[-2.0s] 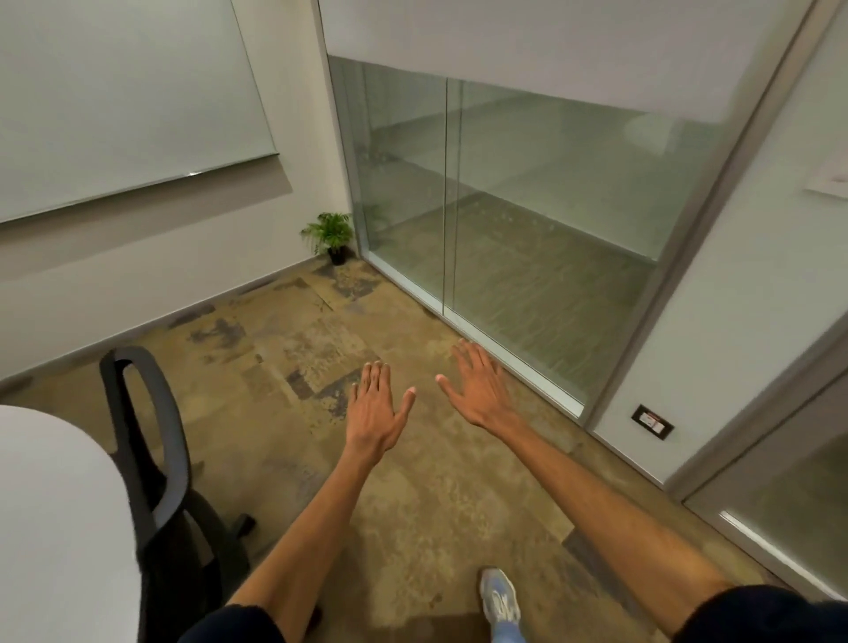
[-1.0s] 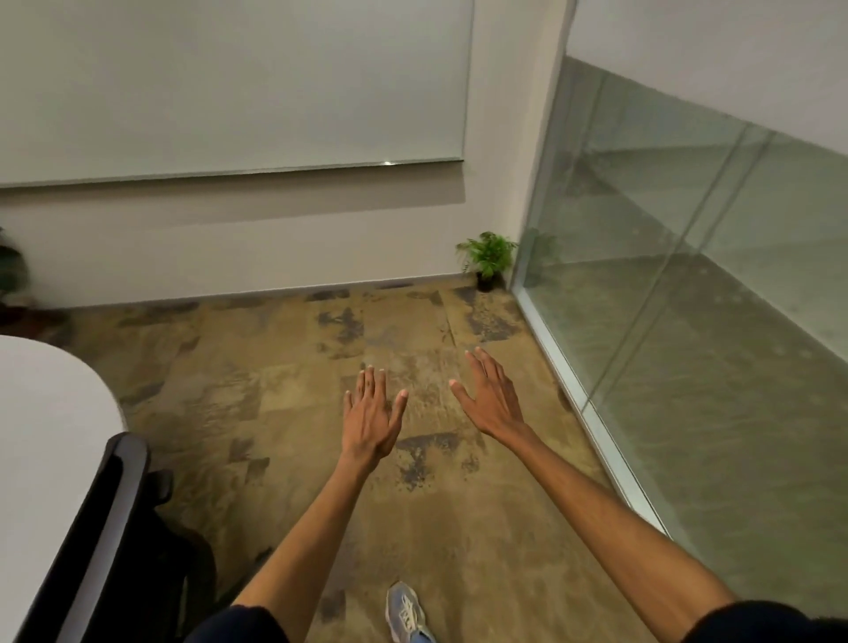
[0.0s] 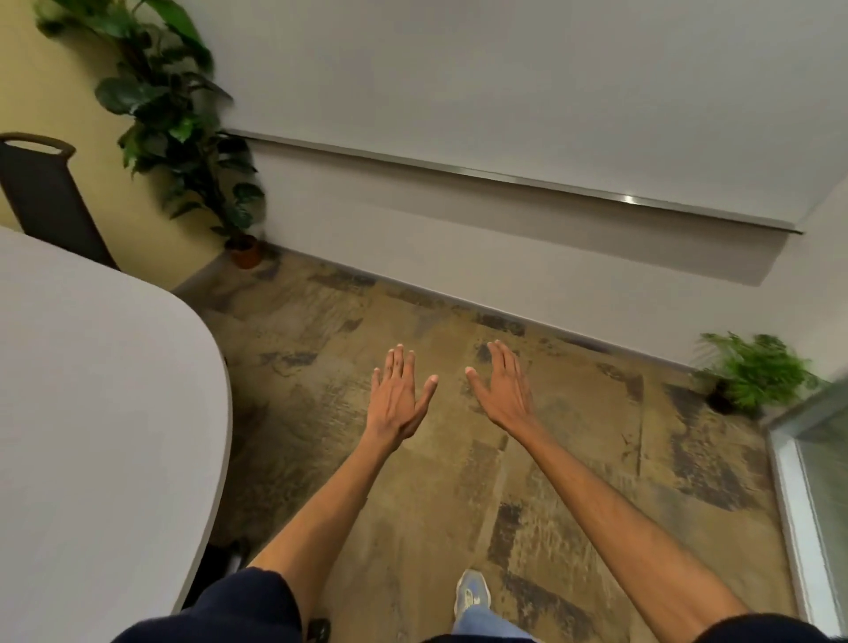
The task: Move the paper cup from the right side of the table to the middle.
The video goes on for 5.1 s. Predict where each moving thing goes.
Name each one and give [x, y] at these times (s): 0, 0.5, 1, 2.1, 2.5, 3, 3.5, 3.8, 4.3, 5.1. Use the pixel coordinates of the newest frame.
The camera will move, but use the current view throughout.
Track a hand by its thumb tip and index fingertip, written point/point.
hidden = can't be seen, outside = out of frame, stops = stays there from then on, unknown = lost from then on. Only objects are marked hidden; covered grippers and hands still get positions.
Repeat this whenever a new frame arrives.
left hand: [432, 377]/[407, 351] [387, 274]/[361, 260] [313, 206]/[291, 203] [189, 154]/[169, 159] [141, 142]/[121, 146] [99, 137]/[73, 133] [14, 112]/outside outside outside outside
right hand: [471, 370]/[493, 345] [414, 264]/[427, 248] [333, 196]/[342, 185] [200, 152]/[202, 147] [154, 138]/[155, 133] [107, 130]/[106, 127] [46, 121]/[41, 118] [16, 139]/[10, 138] outside outside

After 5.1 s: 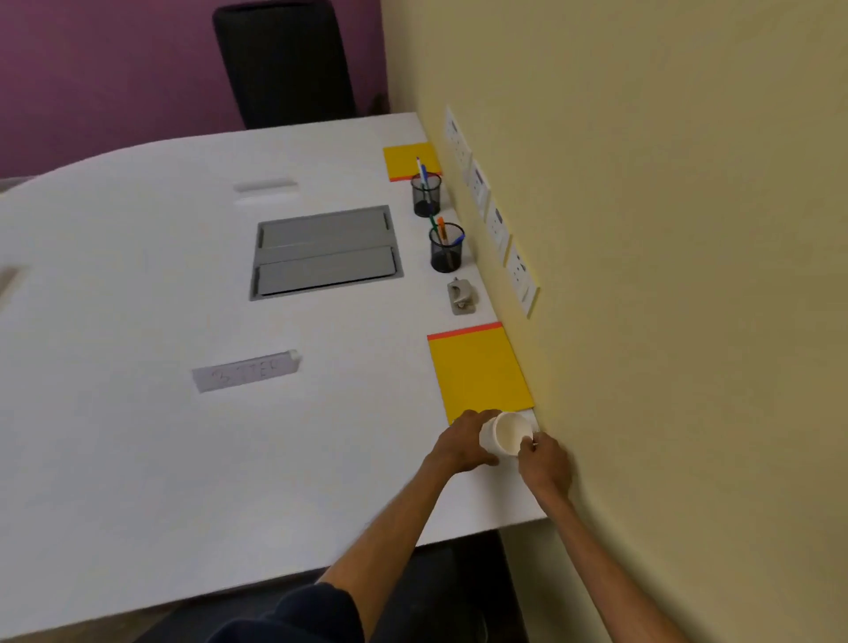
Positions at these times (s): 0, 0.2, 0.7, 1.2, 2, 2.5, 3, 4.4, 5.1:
white paper cup: [510, 434] [464, 408] [296, 414] [138, 478] outside outside outside [136, 383] [136, 387]
white paper cup: [504, 435] [459, 410] [287, 420] [118, 494] outside outside outside outside outside
white paper cup: [497, 436] [454, 412] [283, 422] [117, 495] outside outside outside outside outside
left hand: [502, 464]/[499, 416] [476, 437]/[457, 383] [315, 444]/[280, 395] [150, 513]/[106, 459] outside outside outside outside outside
right hand: [530, 440]/[529, 451] [481, 412]/[477, 423] [305, 405]/[308, 401] [107, 513]/[145, 455] outside outside outside [86, 402]/[127, 359] outside

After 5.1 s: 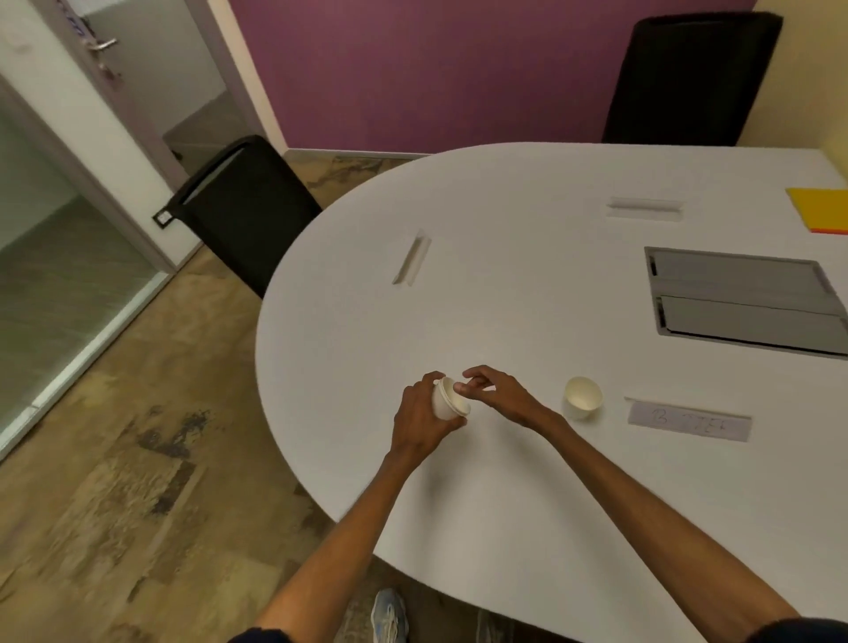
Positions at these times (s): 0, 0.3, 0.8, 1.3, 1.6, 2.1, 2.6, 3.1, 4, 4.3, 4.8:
white paper cup: [450, 398] [389, 399] [251, 409] [170, 396] [167, 343] [256, 287] [338, 264] [392, 286] [408, 298] stops
white paper cup: [445, 402] [374, 405] [217, 420] [119, 410] [102, 355] [187, 273] [274, 237] [308, 243] [314, 241] [313, 219] [272, 158]
left hand: [469, 421]/[445, 380] [396, 424]/[375, 383] [237, 433]/[222, 395] [139, 423]/[120, 388] [115, 368]/[100, 335] [194, 288]/[187, 262] [275, 251]/[277, 227] [299, 257]/[314, 236] [308, 254]/[321, 235] [309, 231]/[321, 209] [272, 172]/[278, 147]
right hand: [457, 387]/[462, 380] [375, 414]/[382, 392] [220, 426]/[229, 403] [132, 401]/[142, 380] [147, 340]/[151, 324] [237, 268]/[244, 260] [311, 238]/[321, 234] [343, 253]/[377, 255] [364, 266]/[402, 269] [343, 214]/[366, 216] [267, 156]/[283, 152]

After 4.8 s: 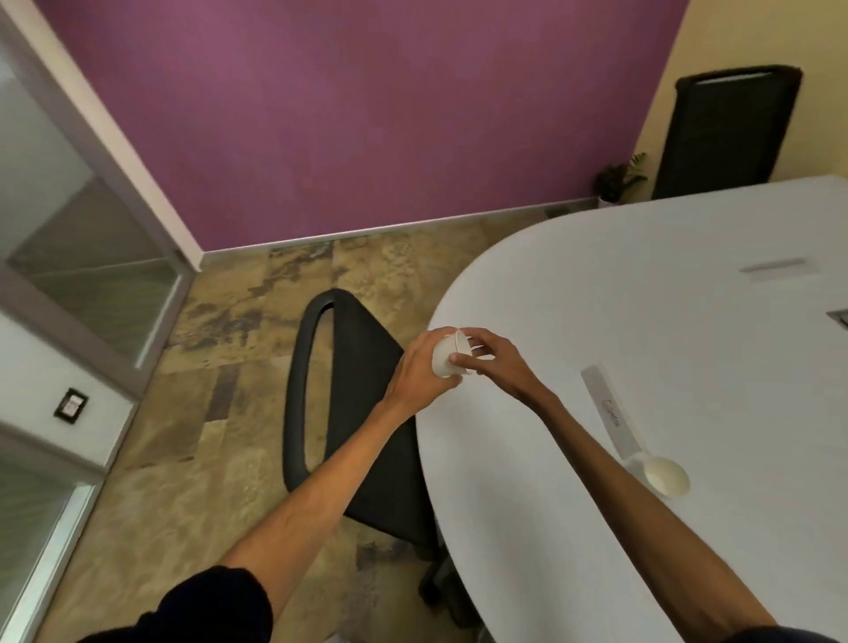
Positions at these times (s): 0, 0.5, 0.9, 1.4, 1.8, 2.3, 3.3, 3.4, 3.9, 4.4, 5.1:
white paper cup: [450, 354] [277, 324] [139, 352] [167, 298] [233, 231] [325, 191] [461, 142] [477, 138] [550, 139] [609, 140] [690, 168]
left hand: [460, 378]/[456, 333] [275, 347]/[271, 307] [145, 376]/[128, 339] [169, 314]/[157, 287] [231, 248]/[227, 225] [320, 204]/[322, 185] [455, 152]/[463, 138] [468, 149]/[477, 135] [539, 149]/[553, 138] [598, 147]/[617, 137] [673, 173]/[700, 168]
right hand: [452, 357]/[458, 337] [280, 331]/[291, 300] [136, 361]/[151, 328] [168, 303]/[181, 278] [232, 235]/[245, 217] [322, 193]/[337, 182] [459, 140]/[475, 138] [473, 137]/[489, 136] [547, 135]/[565, 137] [607, 134]/[626, 139] [684, 161]/[703, 172]

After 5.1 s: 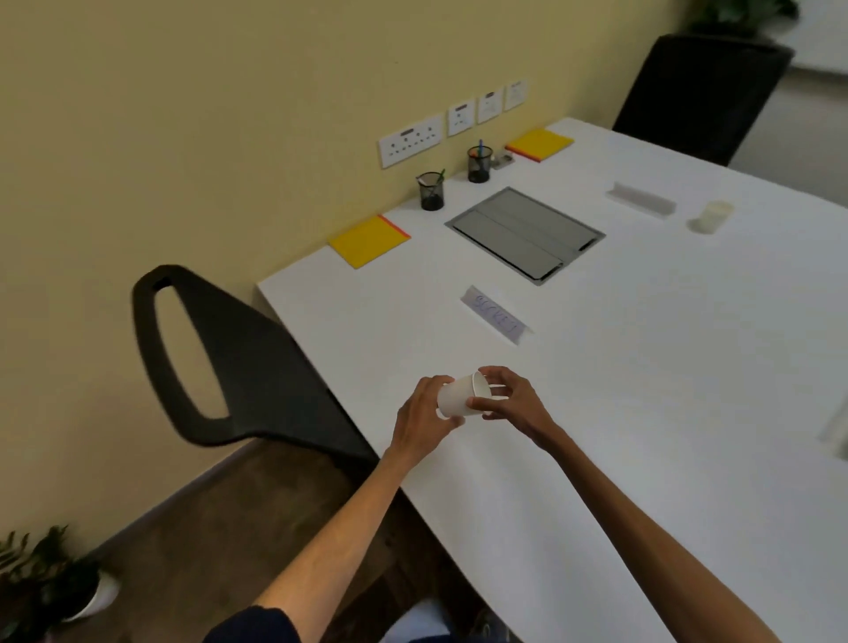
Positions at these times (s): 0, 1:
white paper cup: [464, 395] [539, 331]
left hand: [465, 422]/[451, 383] [478, 390]/[472, 341]
right hand: [469, 404]/[480, 376] [524, 339]/[556, 315]

